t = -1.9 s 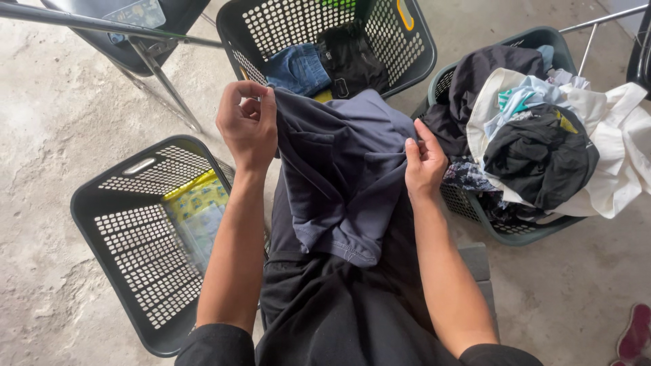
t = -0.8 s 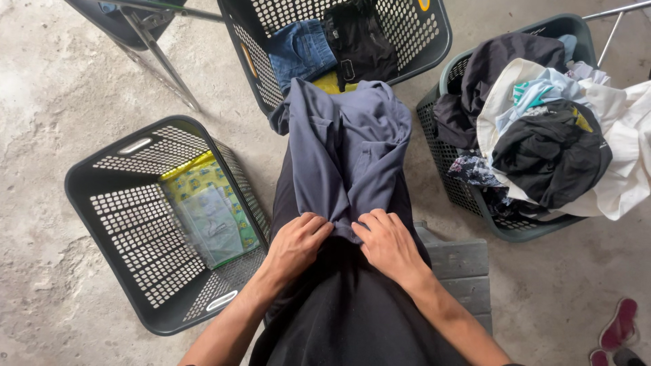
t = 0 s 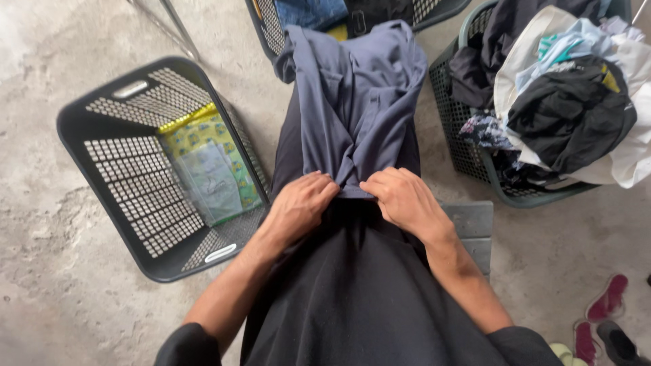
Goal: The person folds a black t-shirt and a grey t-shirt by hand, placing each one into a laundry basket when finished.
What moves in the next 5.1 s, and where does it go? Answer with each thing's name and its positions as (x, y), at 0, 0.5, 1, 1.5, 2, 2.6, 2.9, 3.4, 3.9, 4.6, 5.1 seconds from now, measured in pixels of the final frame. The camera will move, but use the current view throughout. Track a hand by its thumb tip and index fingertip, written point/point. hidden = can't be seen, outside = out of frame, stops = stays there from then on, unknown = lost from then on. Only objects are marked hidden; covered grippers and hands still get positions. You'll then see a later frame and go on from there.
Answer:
grey t-shirt: (351, 107) (345, 138) (345, 139) (346, 138) (351, 137) (351, 136) (354, 119) (355, 134) (353, 125) stops
left hand: (326, 204)/(335, 191) (323, 243)/(329, 237) (320, 173)/(309, 172) (333, 87)/(331, 75) (290, 44)/(291, 68) (294, 18)/(297, 27) outside (352, 53)/(341, 43) (340, 26)/(337, 21) (298, 30)/(292, 27) (341, 31)/(340, 28)
right hand: (379, 195)/(365, 186) (374, 237)/(364, 234) (372, 200)/(373, 181) (367, 97)/(364, 77) (405, 42)/(411, 52) (394, 32)/(400, 39) (394, 7)/outside (384, 43)/(388, 44) (389, 24)/(394, 28) (417, 31)/(422, 20) (394, 29)/(390, 24)

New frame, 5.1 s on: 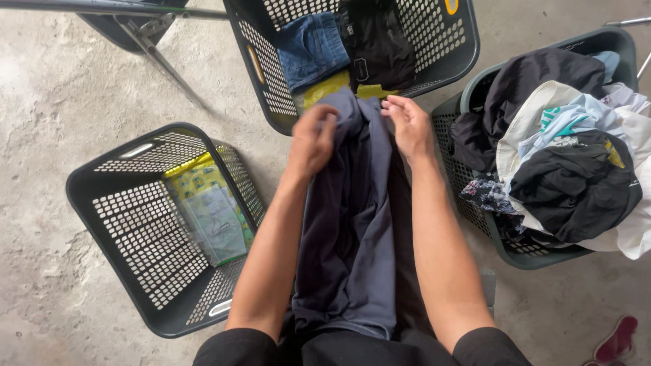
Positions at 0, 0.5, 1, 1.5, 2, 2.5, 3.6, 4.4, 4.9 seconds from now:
grey t-shirt: (346, 213) (352, 200) (352, 187) (351, 199) (356, 152) (363, 158) (353, 214) stops
left hand: (332, 120)/(332, 115) (351, 87)/(334, 97) (346, 87)/(341, 92) (329, 118)/(322, 131) (341, 42)/(345, 43) (348, 66)/(345, 44) (336, 110)/(321, 112) (304, 158)/(303, 152) (323, 177)/(315, 170)
right hand: (389, 109)/(386, 99) (377, 93)/(382, 99) (369, 95)/(370, 96) (365, 105)/(369, 115) (392, 46)/(389, 40) (408, 68)/(410, 55) (387, 115)/(398, 124) (396, 165)/(409, 164) (387, 177)/(407, 173)

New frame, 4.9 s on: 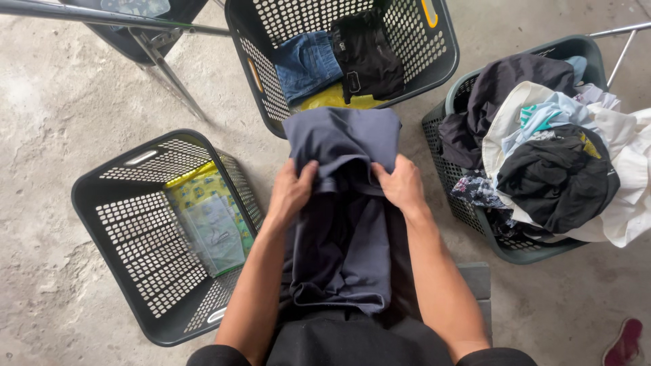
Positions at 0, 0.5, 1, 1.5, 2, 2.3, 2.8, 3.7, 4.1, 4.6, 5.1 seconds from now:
grey t-shirt: (342, 203) (341, 203) (337, 200) (338, 161) (334, 193) (336, 215) (336, 225) (335, 218) (336, 228) (333, 225) (320, 213)
left hand: (313, 160)/(307, 157) (289, 158)/(276, 159) (285, 138)/(284, 143) (291, 77)/(285, 63) (266, 200)/(274, 180) (274, 265)/(278, 252) (258, 207)/(254, 203) (286, 250)/(275, 236) (267, 231)/(259, 211) (286, 219)/(282, 204) (275, 215)/(269, 188)
right hand: (374, 164)/(393, 162) (388, 162)/(403, 163) (390, 141)/(392, 137) (391, 83)/(403, 67) (402, 183)/(412, 163) (399, 256)/(396, 240) (400, 203)/(409, 193) (366, 271)/(368, 258) (394, 223)/(411, 204) (372, 212)/(379, 200) (365, 200)/(362, 184)

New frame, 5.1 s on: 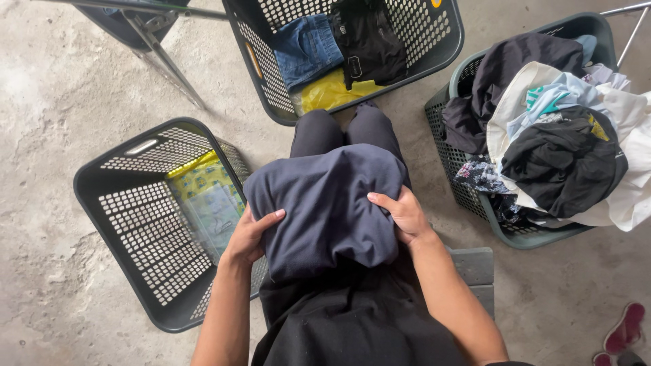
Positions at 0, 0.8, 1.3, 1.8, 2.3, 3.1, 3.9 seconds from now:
grey t-shirt: (325, 208) (382, 17) (389, 28) (385, 35) (378, 28) (378, 24) (370, 27)
left hand: (280, 212)/(273, 184) (351, 11)/outside (374, 12)/outside (360, 45)/(375, 13) (366, 74)/(370, 42) (361, 76)/(365, 34) (354, 59)/(353, 19)
right hand: (372, 195)/(368, 178) (405, 48)/(416, 47) (383, 73)/(395, 87) (372, 77)/(401, 63) (389, 34)/(384, 9) (394, 42)/(384, 21) (384, 71)/(389, 40)

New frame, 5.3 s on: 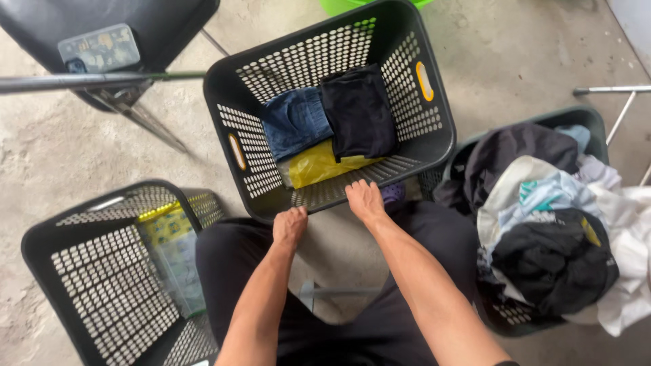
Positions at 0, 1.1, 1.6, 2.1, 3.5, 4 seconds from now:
black t-shirt: (554, 259) (554, 259) (554, 259) (554, 259) (612, 266) (553, 275)
black laundry basket with orange handles: (331, 117) (342, 155) (345, 185) stops
left hand: (301, 211)/(299, 212) (287, 243)/(287, 240) (293, 280)/(288, 270) (320, 277)/(312, 261) (484, 271)/(479, 248) (473, 281)/(491, 268)
right hand: (355, 193)/(353, 193) (360, 249)/(357, 241) (359, 276)/(356, 269) (346, 260)/(344, 244) (562, 249)/(578, 246) (505, 313)/(543, 297)

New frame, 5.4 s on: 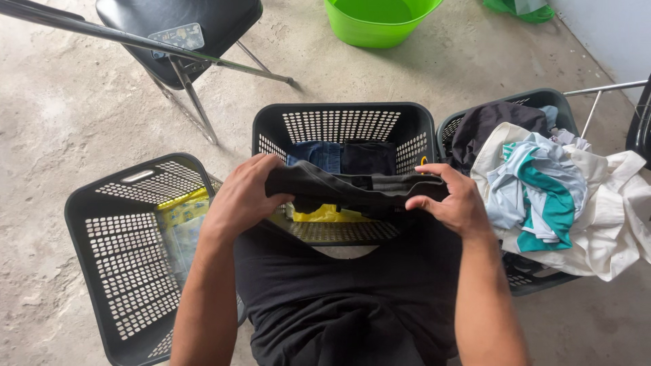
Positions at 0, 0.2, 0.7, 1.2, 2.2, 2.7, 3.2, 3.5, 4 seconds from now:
black t-shirt: (356, 191) (364, 191) (359, 193) (356, 180) (350, 171) (353, 174) (366, 179) (366, 199) (329, 194)
left hand: (285, 194)/(280, 166) (294, 190)/(284, 180) (278, 179)/(262, 174) (244, 154)/(245, 152) (240, 138)/(238, 141) (311, 153)/(312, 156) (352, 197)/(363, 166) (334, 205)/(361, 177) (305, 189)/(321, 164)
right hand: (414, 194)/(423, 170) (433, 191)/(436, 178) (439, 201)/(449, 187) (469, 169)/(473, 175) (456, 171)/(450, 173) (399, 183)/(393, 182) (382, 196)/(379, 186) (393, 210)/(393, 183) (341, 232)/(337, 216)

